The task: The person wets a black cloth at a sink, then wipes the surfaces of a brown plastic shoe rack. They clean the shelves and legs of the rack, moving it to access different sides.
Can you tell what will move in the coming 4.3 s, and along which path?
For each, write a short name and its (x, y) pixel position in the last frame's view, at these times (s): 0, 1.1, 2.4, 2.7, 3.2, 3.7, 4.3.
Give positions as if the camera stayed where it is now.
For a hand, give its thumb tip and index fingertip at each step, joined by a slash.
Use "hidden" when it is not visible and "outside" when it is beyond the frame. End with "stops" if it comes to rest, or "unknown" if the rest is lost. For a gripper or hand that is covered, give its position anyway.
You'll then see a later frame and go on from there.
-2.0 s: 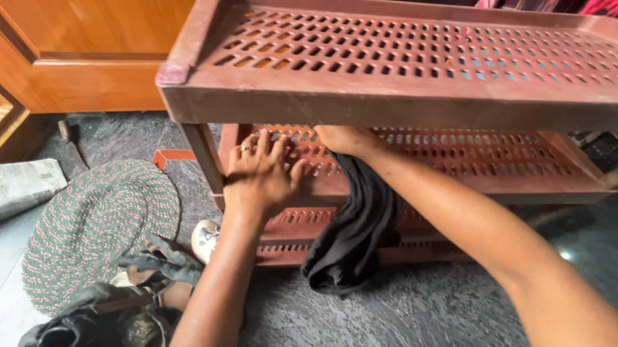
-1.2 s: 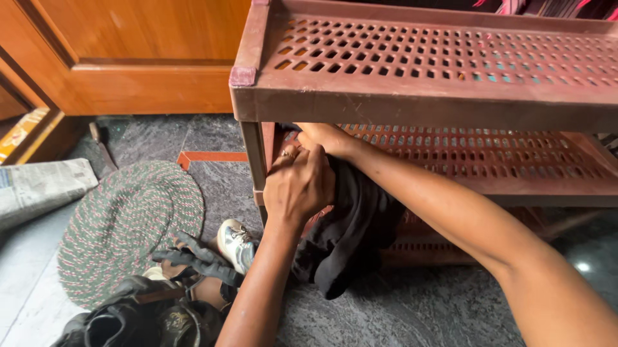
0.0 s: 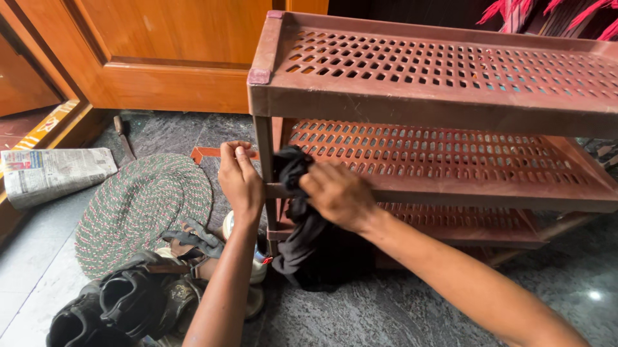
black cloth: (311, 231) (299, 260) (307, 253) (330, 247) (336, 241) (444, 259) (459, 248)
left hand: (238, 148)/(244, 148) (211, 118)/(232, 117) (269, 132)/(276, 138) (265, 132)/(271, 144) (272, 128)/(257, 124) (310, 156)/(309, 128) (365, 175)/(352, 153)
right hand: (298, 193)/(307, 175) (249, 191)/(239, 151) (280, 168)/(277, 149) (367, 192)/(349, 177) (306, 170)/(313, 143) (500, 172)/(490, 169) (526, 165)/(536, 153)

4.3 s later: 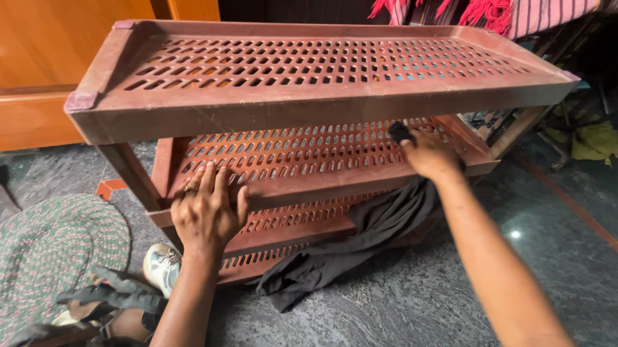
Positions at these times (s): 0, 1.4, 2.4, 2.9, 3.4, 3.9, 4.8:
black cloth: (372, 229) (280, 267) (266, 267) (261, 301) (276, 273) (272, 265) (273, 263)
left hand: (242, 186)/(223, 166) (156, 189)/(127, 182) (146, 216)/(159, 189) (140, 220)/(155, 194) stops
right hand: (404, 139)/(412, 126) (269, 225)/(252, 222) (196, 218)/(194, 213) (211, 269)/(183, 251) (225, 212)/(227, 211) (224, 188)/(226, 188) (229, 176)/(233, 175)

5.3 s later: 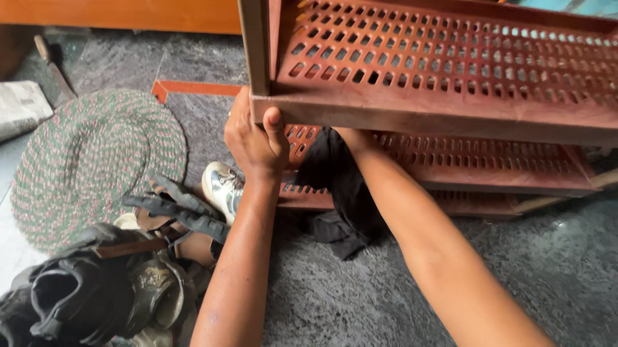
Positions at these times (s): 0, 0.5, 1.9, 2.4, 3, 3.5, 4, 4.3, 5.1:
black cloth: (343, 193) (338, 197) (365, 238) (405, 229) (408, 228) (403, 231) (425, 232) (416, 228) (438, 228)
left hand: (273, 102)/(270, 88) (280, 106)/(273, 94) (375, 153)/(362, 131) (357, 153)/(333, 134) (366, 153)/(341, 140) (388, 159)/(370, 144) (380, 159)/(361, 143) (379, 159)/(358, 143) (380, 152)/(361, 141)
right hand: (319, 88)/(321, 89) (304, 85)/(305, 85) (367, 177)/(369, 156) (467, 125)/(465, 129) (458, 108)/(458, 124) (438, 102)/(437, 111) (455, 121)/(462, 119) (435, 133)/(436, 138) (530, 95)/(537, 87)

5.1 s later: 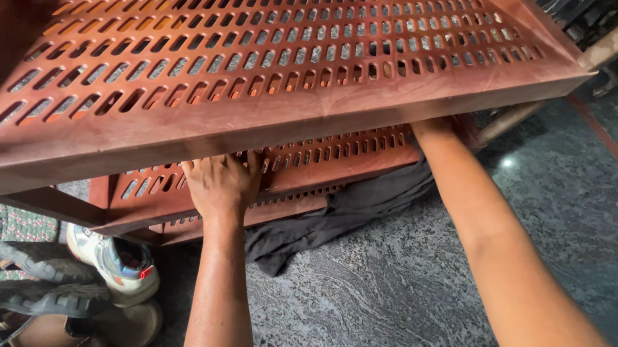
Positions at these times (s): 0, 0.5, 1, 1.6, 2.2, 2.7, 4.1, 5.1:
black cloth: (352, 207) (356, 211) (358, 210) (369, 206) (373, 214) (369, 215) (373, 201) (324, 193)
left hand: (249, 150)/(230, 143) (244, 147)/(224, 141) (247, 151)/(222, 144) (351, 190)/(329, 136) (339, 171)/(301, 136) (329, 168)/(298, 137) (320, 169)/(295, 137) (234, 209)/(210, 156)
right hand: (390, 60)/(397, 50) (386, 65)/(399, 50) (398, 124)/(422, 109) (394, 110)/(405, 99) (329, 184)/(343, 157) (440, 150)/(445, 128) (386, 116)/(391, 116) (239, 159)/(250, 156)

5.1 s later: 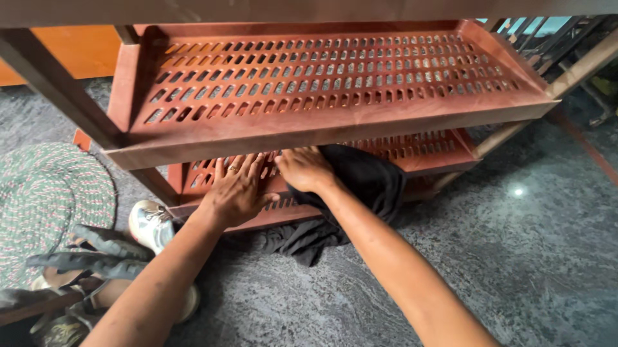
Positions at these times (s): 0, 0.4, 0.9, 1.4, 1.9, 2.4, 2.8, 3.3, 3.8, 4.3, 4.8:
black cloth: (352, 193) (343, 193) (317, 191) (310, 190) (312, 174) (328, 168) (361, 154) (325, 178) (343, 199) (345, 203) (353, 211)
white sneaker with red heel tab: (153, 227) (153, 227) (153, 227) (153, 227) (153, 227) (153, 227) (153, 227) (153, 227) (196, 193) (184, 189) (184, 189)
left hand: (278, 198)/(261, 151) (261, 187)/(247, 152) (261, 186)/(245, 168) (255, 182)/(245, 164) (246, 178)/(244, 172) (234, 185)/(241, 164) (225, 153)/(208, 146) (229, 160)/(193, 143) (226, 195)/(219, 185) (247, 190)/(234, 167) (252, 184)/(240, 180)
right hand: (281, 157)/(287, 156) (335, 146)/(343, 130) (268, 143)/(267, 132) (256, 154)/(251, 141) (224, 134)/(227, 131) (331, 130)/(338, 108) (295, 127)/(306, 106) (310, 140)/(304, 128) (324, 171)/(315, 173) (293, 179)/(295, 171) (290, 184)/(290, 181)

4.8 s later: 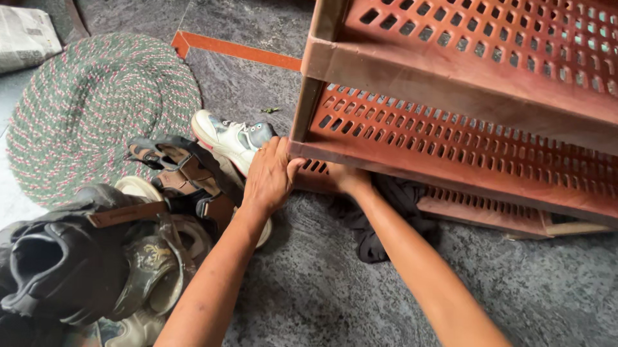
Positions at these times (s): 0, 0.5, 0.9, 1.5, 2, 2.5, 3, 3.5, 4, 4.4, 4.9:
black cloth: (391, 212) (383, 203) (377, 210) (398, 207) (373, 214) (407, 215) (407, 237) (422, 251) (409, 242) (417, 238) (433, 233)
left hand: (305, 158)/(290, 148) (308, 159)/(292, 146) (300, 157)/(286, 139) (289, 154)/(278, 140) (288, 151)/(277, 135) (282, 169)/(248, 161) (348, 208)/(361, 182) (354, 202)/(374, 180) (397, 217)/(373, 181) (411, 214)/(391, 177) (431, 209)/(409, 175)
right hand: (329, 162)/(329, 159) (298, 126)/(299, 112) (307, 190)/(307, 166) (356, 171)/(357, 176) (388, 182)/(394, 169) (366, 188)/(366, 172) (459, 207)/(467, 190) (452, 216)/(451, 207) (456, 189)/(475, 185) (453, 168)/(465, 164) (457, 159)/(466, 154)

